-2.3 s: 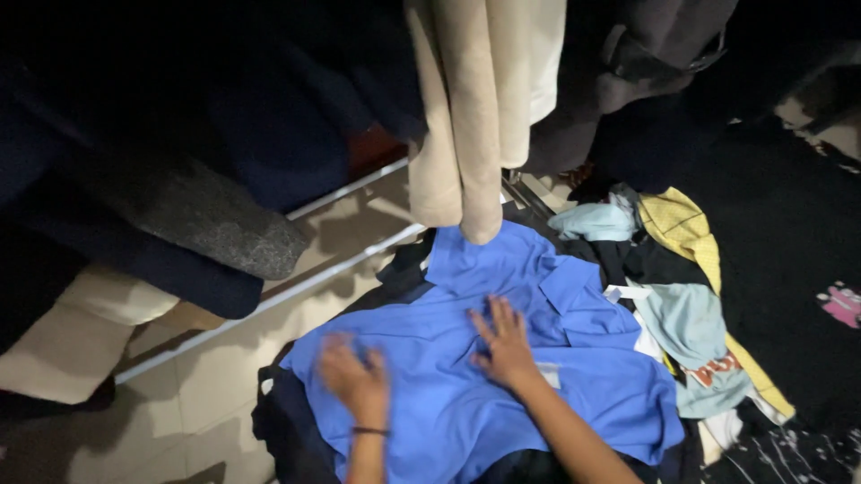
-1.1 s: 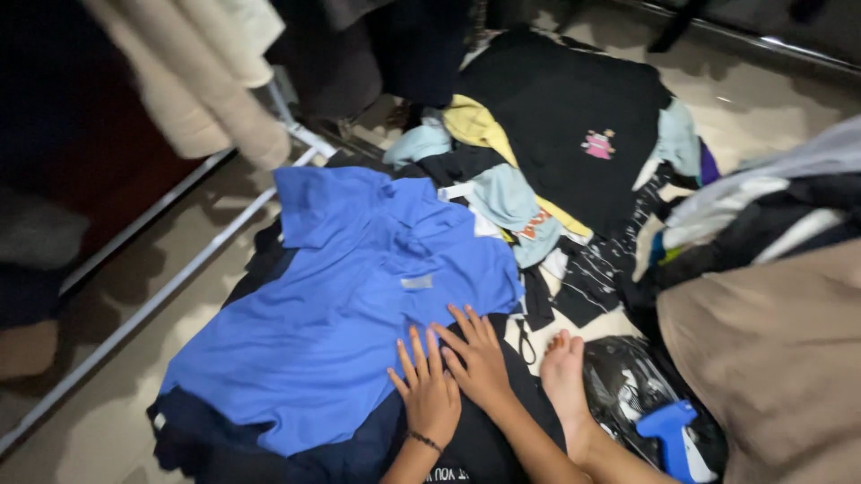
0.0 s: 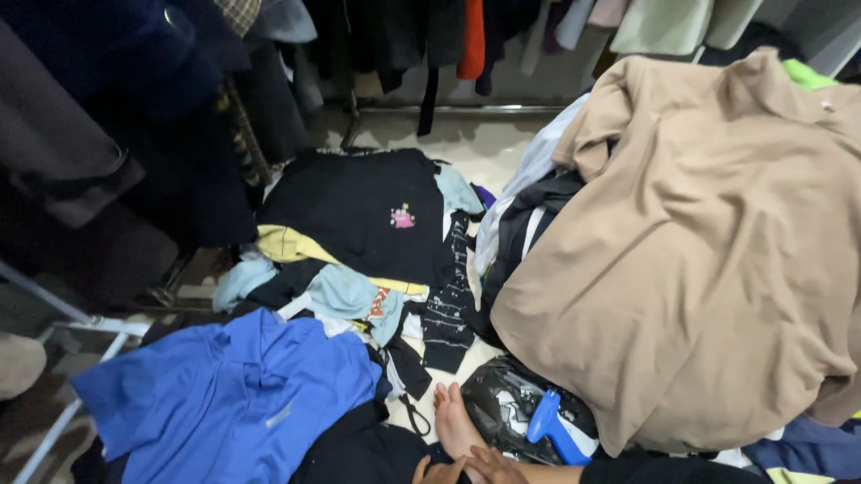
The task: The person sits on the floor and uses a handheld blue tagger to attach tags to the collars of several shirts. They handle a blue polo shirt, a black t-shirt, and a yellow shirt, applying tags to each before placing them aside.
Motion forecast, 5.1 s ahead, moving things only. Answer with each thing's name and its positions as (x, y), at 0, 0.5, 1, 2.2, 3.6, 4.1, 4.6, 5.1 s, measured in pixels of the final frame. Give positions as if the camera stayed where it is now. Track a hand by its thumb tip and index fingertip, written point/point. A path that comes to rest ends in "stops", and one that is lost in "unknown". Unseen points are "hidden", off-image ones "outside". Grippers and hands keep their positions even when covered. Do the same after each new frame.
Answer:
black t-shirt with pink cartoon print: (363, 212) (363, 212) (363, 212) (354, 203) outside outside outside outside
right hand: (467, 443)/(453, 426) (456, 388)/(432, 370) (455, 359)/(461, 332) (392, 261)/(394, 265) outside outside outside outside

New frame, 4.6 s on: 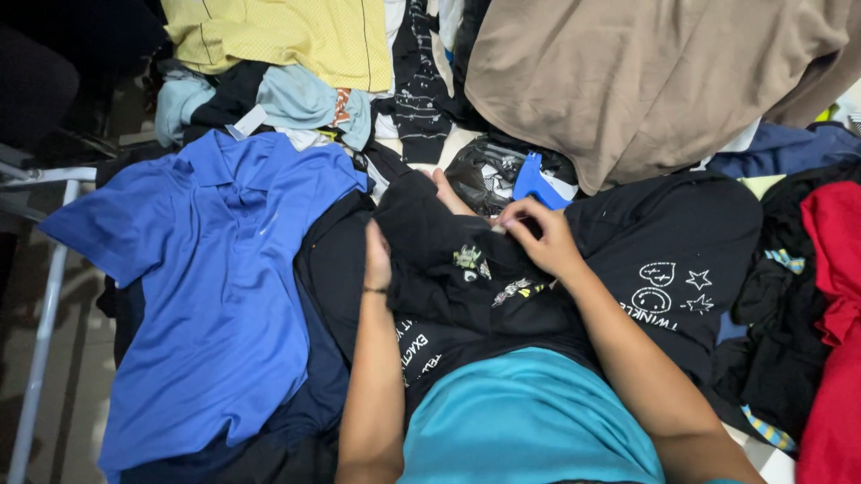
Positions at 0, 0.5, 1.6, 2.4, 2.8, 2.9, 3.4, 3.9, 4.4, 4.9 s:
black t-shirt with pink cartoon print: (457, 266) (468, 270) (478, 280) (483, 281) (490, 276) (490, 278) (481, 279) (480, 282) (480, 283) (492, 279)
left hand: (378, 219)/(385, 203) (472, 235)/(480, 241) (483, 250)/(478, 233) (480, 241)/(479, 238) (479, 242)/(477, 244) (476, 239)/(476, 243) (475, 240)/(476, 236) (480, 251)/(480, 236) stops
right hand: (500, 225)/(499, 222) (477, 246)/(480, 242) (493, 238)/(492, 242) (490, 251)/(491, 247) (503, 236)/(502, 231) (515, 220)/(515, 214) (500, 235)/(496, 242) (490, 252)/(486, 241) (490, 246)/(486, 240) (550, 209)/(548, 211)

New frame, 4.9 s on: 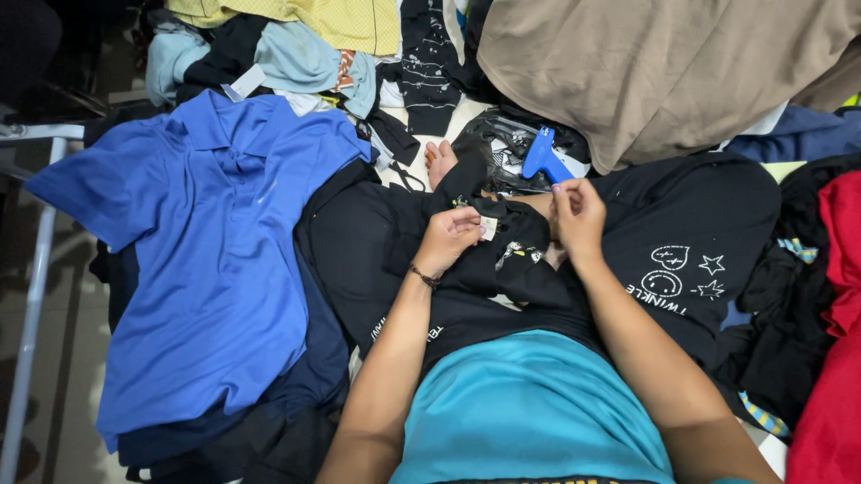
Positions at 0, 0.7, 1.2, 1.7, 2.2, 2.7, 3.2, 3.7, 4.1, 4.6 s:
black t-shirt with pink cartoon print: (495, 258) (497, 258) (500, 255) (490, 241) (487, 244) (493, 250) (484, 263) (483, 264) (484, 266) (490, 257)
black and white striped hang tag: hidden hidden hidden hidden hidden (486, 193) (478, 233) (477, 233) (476, 235) (470, 232)
left hand: (482, 233)/(482, 214) (478, 217)/(484, 211) (481, 224)/(482, 217) (455, 203)/(452, 190) (462, 210)/(457, 194) (465, 216)/(462, 197) (467, 221)/(461, 199) (465, 223)/(462, 200) (469, 213)/(464, 204) (463, 210)/(460, 206)
right hand: (558, 188)/(555, 190) (530, 207)/(536, 217) (535, 203)/(538, 205) (524, 165)/(518, 160) (494, 160)/(497, 156) (487, 186)/(490, 179) (473, 212)/(479, 202) (472, 208)/(478, 203) (470, 211)/(477, 210) (531, 167)/(544, 142)

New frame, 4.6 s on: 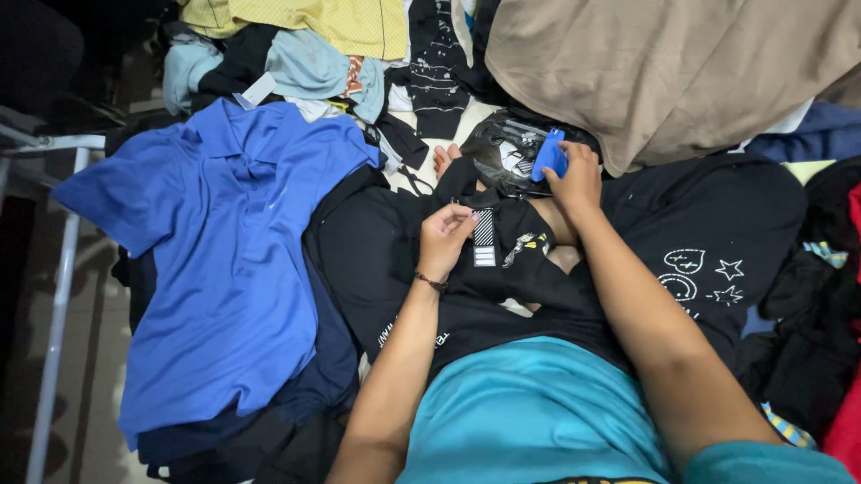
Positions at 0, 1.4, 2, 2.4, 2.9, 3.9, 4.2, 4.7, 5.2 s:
black t-shirt with pink cartoon print: (504, 263) (476, 279) (471, 280) (475, 279) (479, 280) (484, 274) (480, 279) (479, 279) (437, 276)
blue tagging gun: (552, 156) (531, 214) (523, 220) (512, 225) (514, 225) (542, 218) (537, 219) (523, 221) (529, 222)
left hand: (477, 216)/(474, 212) (477, 209)/(472, 203) (478, 211)/(474, 201) (478, 214)/(476, 204) (477, 213)/(477, 205) (469, 208)/(467, 201) (478, 210)/(474, 201) (477, 210)/(474, 201) (481, 211)/(454, 188)
right hand: (547, 171)/(560, 145) (507, 222)/(511, 209) (498, 234)/(506, 219) (503, 233)/(508, 237) (499, 228)/(508, 240) (517, 225)/(518, 235) (511, 222)/(514, 233) (503, 229)/(509, 234) (522, 215)/(515, 213)

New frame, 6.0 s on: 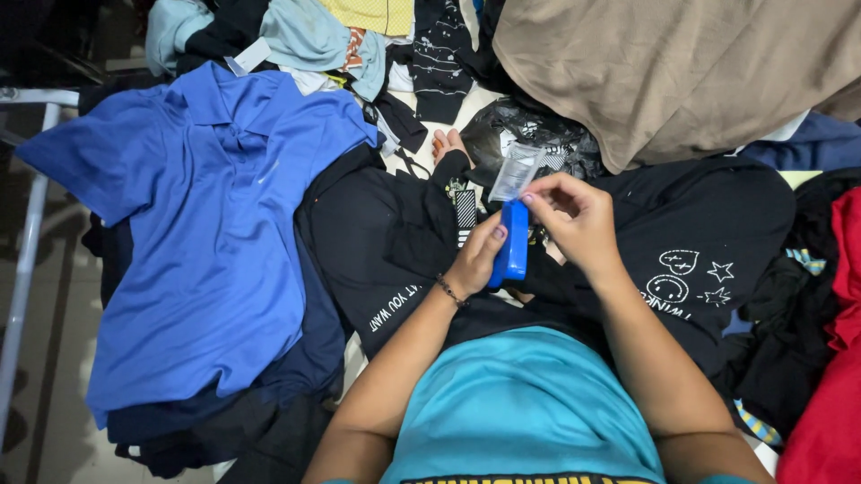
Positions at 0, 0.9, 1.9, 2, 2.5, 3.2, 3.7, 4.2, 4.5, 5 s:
black t-shirt with pink cartoon print: (451, 245) (451, 245) (451, 245) (451, 245) (451, 245) (485, 253) (476, 254) (479, 256) (478, 261) (471, 257)
blue tagging gun: (511, 242) (514, 243) (556, 213) (554, 216) (551, 215) (559, 219) (542, 213) (541, 213) (532, 216) (543, 216)
black and white striped hang tag: (465, 214) (465, 214) (462, 219) (460, 218) (482, 204) (490, 207) (496, 208) (495, 216) (495, 221) (494, 228)
left hand: (498, 225)/(522, 202) (510, 236)/(511, 235) (465, 209)/(450, 207) (463, 207)/(453, 201) (490, 204)/(477, 199) (464, 190)/(461, 194) (480, 201)/(479, 188) stops
right hand: (523, 198)/(525, 185) (516, 205)/(523, 205) (519, 222)/(516, 217) (518, 221)/(513, 223) (508, 217)/(504, 223) (531, 221)/(520, 228) (513, 212)/(507, 225) (500, 214)/(506, 220) (472, 215)/(510, 207) (509, 218)/(511, 211)

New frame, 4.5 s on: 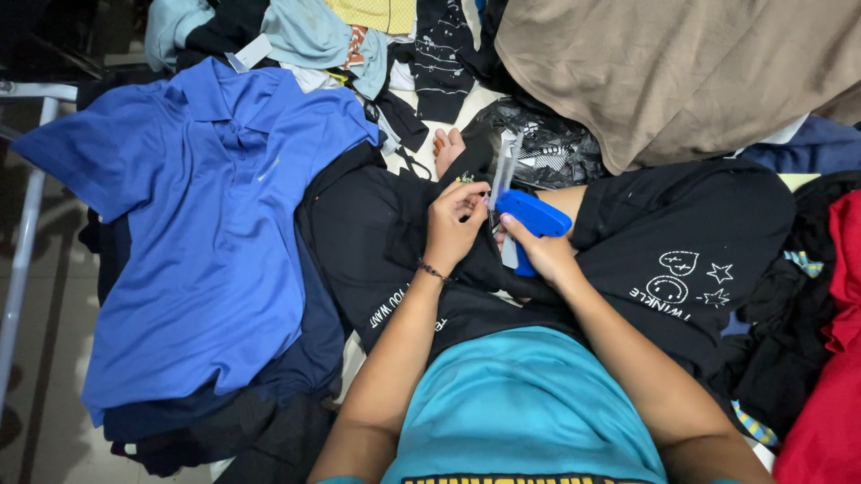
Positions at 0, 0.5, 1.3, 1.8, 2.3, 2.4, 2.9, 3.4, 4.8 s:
black t-shirt with pink cartoon print: (482, 262) (476, 258) (475, 261) (474, 263) (479, 261) (479, 261) (482, 258) (489, 246) (506, 249)
blue tagging gun: (533, 216) (544, 217) (537, 223) (538, 225) (528, 229) (521, 234) (528, 231) (560, 174) (533, 161)
black and white striped hang tag: (496, 221) (495, 228) (493, 235) (494, 237) (494, 223) (494, 220) (493, 205) (478, 199) (501, 213)
left hand: (485, 198)/(487, 184) (486, 198)/(487, 187) (492, 213)/(491, 205) (493, 215)/(493, 206) (471, 196)/(482, 199) (477, 202)/(480, 204) (464, 191)/(462, 189) (447, 186)/(448, 183) (466, 222)/(472, 161)
right hand: (473, 215)/(511, 208) (510, 218)/(512, 212) (500, 233)/(502, 227) (511, 229)/(515, 247) (496, 242)/(506, 240) (498, 244)/(507, 241) (505, 232)/(517, 229) (552, 196)/(565, 167) (524, 261)/(525, 253)

